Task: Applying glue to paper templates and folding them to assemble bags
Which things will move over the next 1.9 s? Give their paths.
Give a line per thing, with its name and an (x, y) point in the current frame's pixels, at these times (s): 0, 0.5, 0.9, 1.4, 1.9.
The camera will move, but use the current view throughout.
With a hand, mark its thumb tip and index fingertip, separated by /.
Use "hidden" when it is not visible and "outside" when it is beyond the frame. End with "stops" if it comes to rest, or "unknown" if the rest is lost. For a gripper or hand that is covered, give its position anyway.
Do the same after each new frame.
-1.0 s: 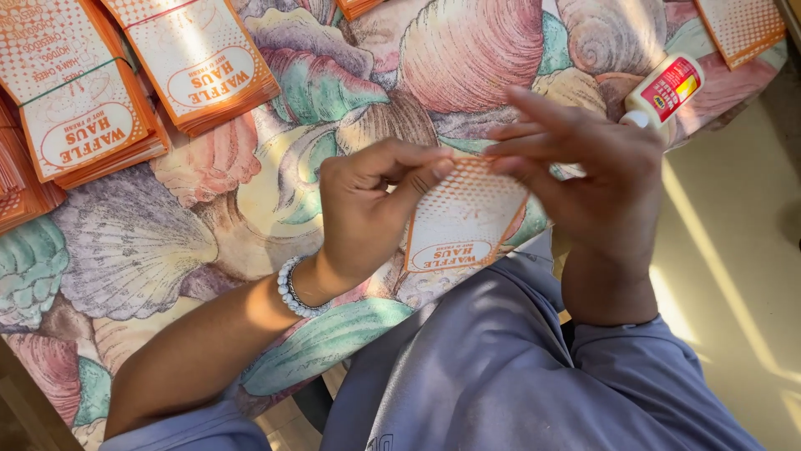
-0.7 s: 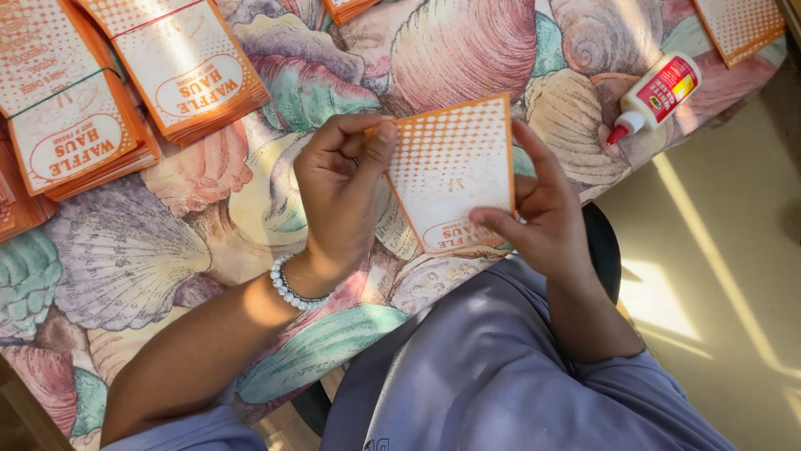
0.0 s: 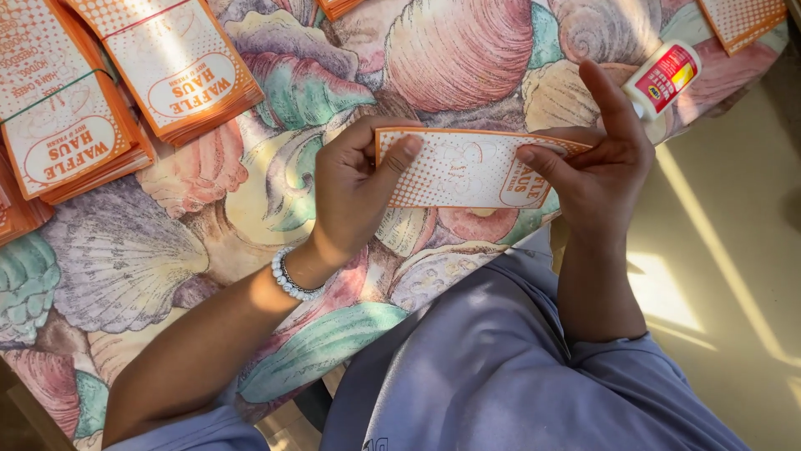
orange and white Waffle Haus paper bag: (469, 168) (467, 171) (477, 164) (479, 148) (461, 154)
left hand: (414, 141)/(415, 132) (408, 142)/(414, 135) (408, 140)/(413, 132) (430, 167)/(433, 128) (437, 193)/(434, 147)
right hand: (519, 149)/(592, 70) (539, 138)/(628, 70) (554, 128)/(654, 59) (508, 87)/(514, 40) (476, 120)/(459, 115)

